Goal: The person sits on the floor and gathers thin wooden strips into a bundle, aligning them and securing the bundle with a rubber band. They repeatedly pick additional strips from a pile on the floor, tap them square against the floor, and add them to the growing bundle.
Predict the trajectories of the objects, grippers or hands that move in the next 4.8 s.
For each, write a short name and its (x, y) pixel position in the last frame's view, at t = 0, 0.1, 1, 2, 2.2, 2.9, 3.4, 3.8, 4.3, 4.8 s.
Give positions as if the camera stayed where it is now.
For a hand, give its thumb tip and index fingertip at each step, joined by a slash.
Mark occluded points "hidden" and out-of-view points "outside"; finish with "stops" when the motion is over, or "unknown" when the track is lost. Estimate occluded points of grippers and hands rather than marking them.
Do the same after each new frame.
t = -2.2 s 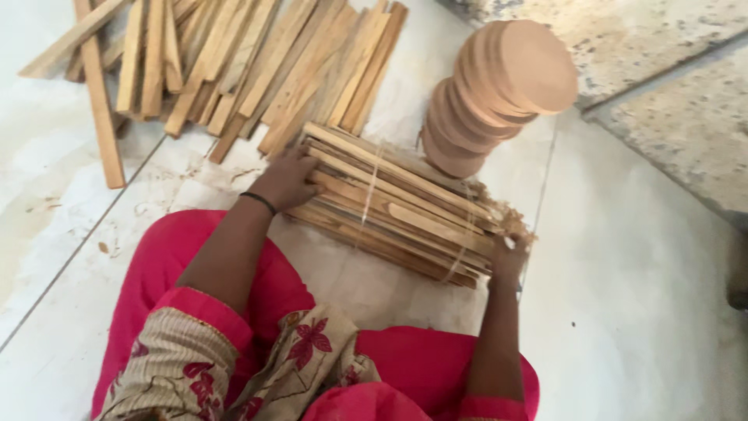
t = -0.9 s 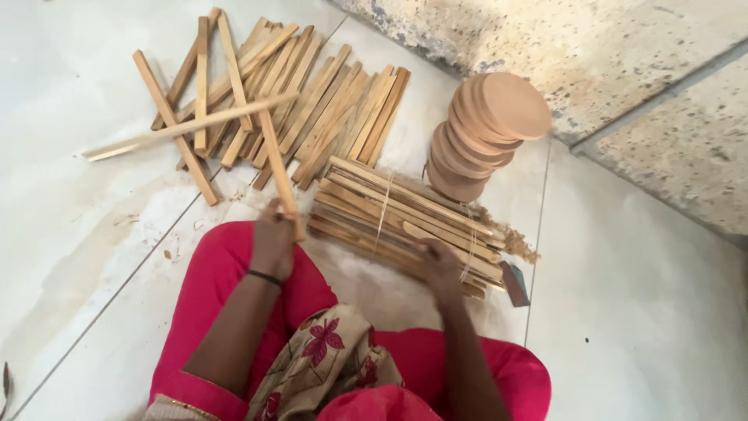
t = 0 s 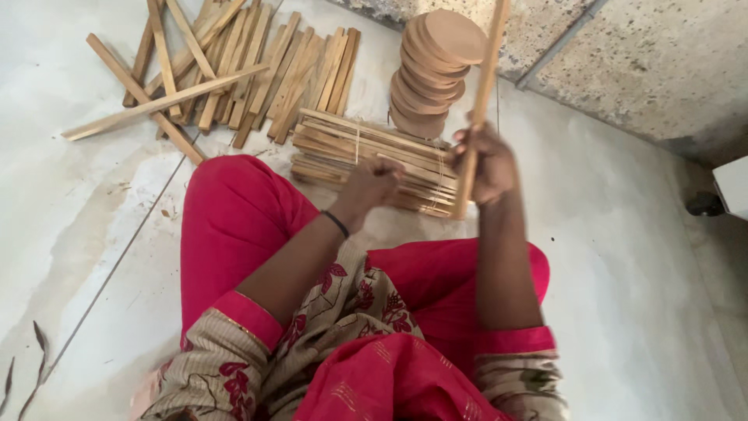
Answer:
banded bundle of wooden strips: (376, 164) (376, 164) (376, 164) (372, 163) (374, 160) (372, 148) stops
orange-brown wooden strip: (482, 103) (516, 105) (538, 234) (365, 146) (371, 144) (375, 125) stops
long pale wooden strip: (166, 102) (166, 102) (166, 102) (166, 102) (166, 102) (148, 108) (249, 29) (425, 30) (604, 107) (532, 217)
left hand: (403, 173)/(404, 169) (390, 157)/(391, 154) (380, 209)/(379, 209) (311, 166)/(304, 167) (312, 164)/(306, 165) (250, 113)/(246, 103) (291, 96)/(302, 85) (431, 121)/(432, 103) (449, 201)/(460, 194) (446, 180)/(440, 183)
right hand: (471, 128)/(468, 115) (504, 123)/(506, 104) (570, 270)/(567, 252) (432, 191)/(433, 172) (443, 190)/(446, 178) (406, 204)/(405, 202) (614, 221)/(626, 220) (600, 204)/(611, 199) (548, 177)/(562, 165) (544, 245)/(546, 228)

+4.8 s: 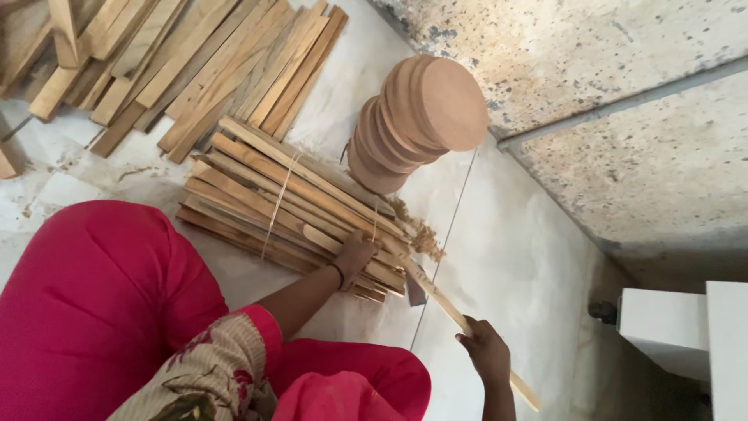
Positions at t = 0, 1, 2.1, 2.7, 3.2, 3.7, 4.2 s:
long pale wooden strip: (456, 316) (325, 215) (320, 214) (313, 206) stops
light tan wooden strip: (63, 29) (63, 29) (63, 29) (59, 22) (49, 20) (479, 215) (453, 274)
left hand: (385, 241)/(378, 236) (221, 131)/(199, 125) (240, 143)/(227, 156) (97, 52)/outside (12, 20)/(18, 22) (322, 287)/(330, 291) (362, 269)/(360, 240)
right hand: (458, 337)/(466, 318) (421, 245)/(424, 241) (422, 254)/(398, 257) (435, 274)/(414, 292) (431, 265)/(400, 265) (391, 276)/(388, 241) (455, 351)/(466, 339)

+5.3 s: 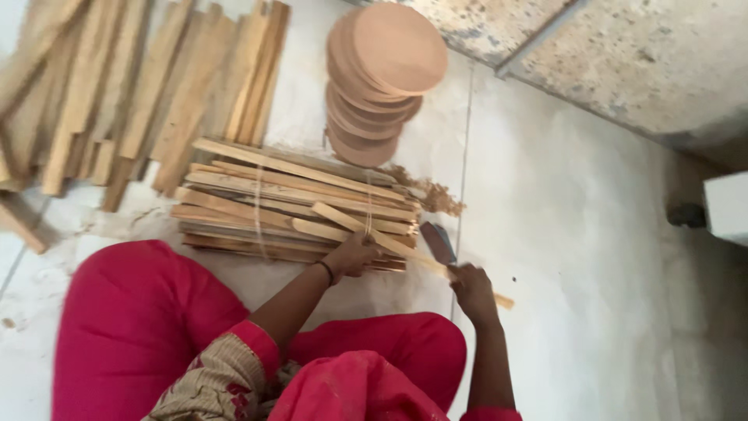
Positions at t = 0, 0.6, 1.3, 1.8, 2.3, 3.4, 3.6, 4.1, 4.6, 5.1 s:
banded bundle of wooden strips: (298, 208) (298, 208) (298, 208) (322, 205) (320, 206) (294, 203) stops
light tan wooden strip: (411, 254) (360, 217) (322, 212) (335, 210) (322, 209) (291, 205) stops
yellowish wooden strip: (70, 99) (70, 99) (70, 99) (70, 99) (70, 99) (302, 118) (467, 157) (482, 292) (469, 296) (478, 294)
left hand: (386, 250)/(390, 239) (257, 229)/(240, 223) (304, 237)/(302, 227) (225, 176)/(219, 179) (230, 187)/(217, 184) (295, 267)/(303, 257) (355, 284)/(358, 277) (383, 228)/(372, 209) (393, 261)/(393, 260) (397, 273)/(392, 266)
right hand: (451, 283)/(448, 265) (393, 225)/(384, 211) (363, 212)/(363, 195) (429, 213)/(419, 221) (426, 219)/(418, 216) (353, 222)/(350, 197) (387, 224)/(386, 206) (502, 331)/(515, 312) (494, 335)/(499, 316) (510, 335)/(511, 315)

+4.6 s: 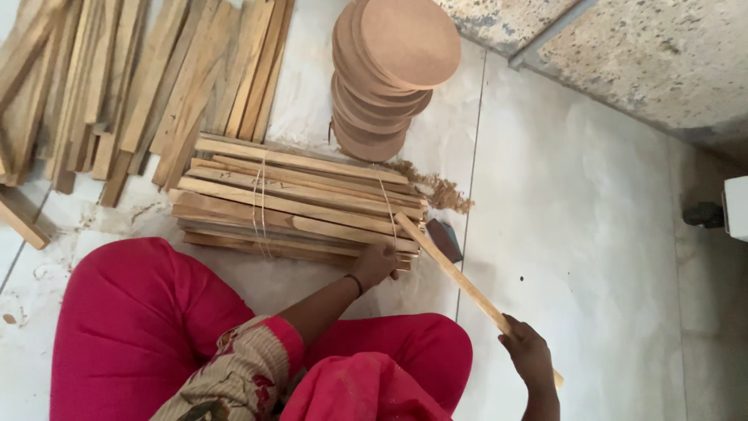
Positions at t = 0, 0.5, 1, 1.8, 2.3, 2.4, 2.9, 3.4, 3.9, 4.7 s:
yellowish wooden strip: (477, 298) (486, 295) (463, 264) (434, 251) (433, 242) (423, 232) (355, 201) (335, 203) (309, 200) (313, 194)
left hand: (400, 260)/(399, 259) (404, 273)/(398, 265) (381, 249)/(380, 231) (382, 248)/(380, 231) (281, 221)/(257, 209) (284, 216)/(258, 213) (302, 223)/(297, 227) (325, 234)/(330, 225) (186, 167)/(172, 164) (251, 181)/(224, 164)
right hand: (501, 337)/(506, 318) (517, 336)/(518, 316) (499, 293)/(493, 272) (481, 278)/(470, 258) (477, 267)/(467, 248) (472, 254)/(460, 236) (401, 214)/(392, 196) (393, 217)/(381, 202) (447, 202)/(443, 210) (431, 199)/(421, 205)

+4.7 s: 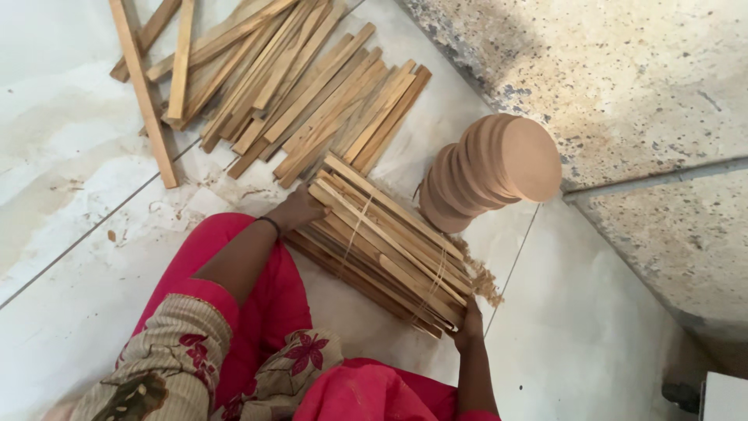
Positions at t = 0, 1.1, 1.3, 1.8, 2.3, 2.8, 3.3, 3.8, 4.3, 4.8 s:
thin flat wooden strip: (182, 56) (200, 49) (293, 129) (618, 322) outside (485, 404) (446, 322) (410, 275) (389, 253) (382, 251)
left hand: (340, 209)/(318, 183) (251, 133)/(255, 132) (321, 218)/(325, 218) (386, 352)/(401, 334) (427, 300)/(422, 275) (436, 293)/(438, 302) (413, 309)/(407, 299) (345, 248)/(334, 220) (315, 201)/(313, 185) (282, 157)/(264, 136)
right hand: (471, 287)/(456, 287) (484, 300)/(488, 301) (455, 287)/(445, 282) (525, 345)/(531, 330) outside outside/(492, 410) (455, 349)/(459, 332) (428, 293)/(423, 276) (478, 297)/(469, 291) (480, 298)/(487, 304)

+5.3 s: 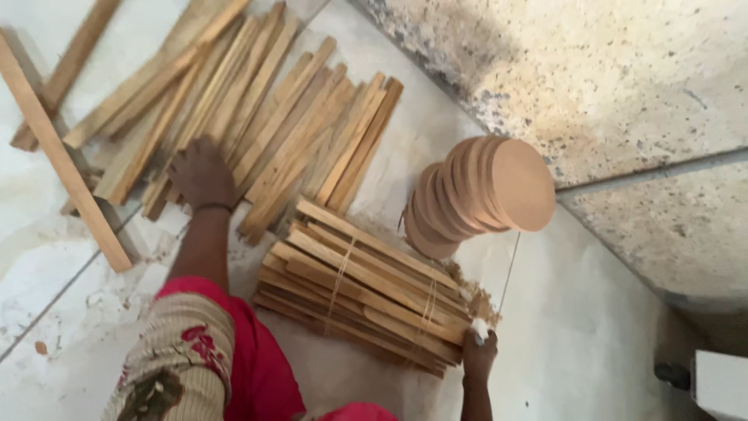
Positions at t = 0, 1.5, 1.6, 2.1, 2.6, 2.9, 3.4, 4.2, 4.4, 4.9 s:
wooden strip with darker end: (243, 82) (495, 412) (492, 414) outside (487, 401) (438, 353) (406, 326) (393, 317) (387, 313) (364, 304)
left hand: (213, 147)/(207, 128) (422, 337)/(409, 324) (428, 337)/(419, 336) (438, 343)/(432, 344) (419, 353)/(416, 342) (415, 359)/(408, 333) (314, 299)/(281, 271) (359, 328)/(358, 305) (356, 328)/(353, 297) (295, 207)/(277, 200)
right hand: (470, 319)/(493, 321) outside/(502, 413) outside/(499, 413) outside (500, 420)/(495, 396) (468, 381)/(465, 362) (437, 340)/(426, 323) (432, 340)/(421, 319) (425, 319)/(427, 304) (463, 316)/(453, 311)

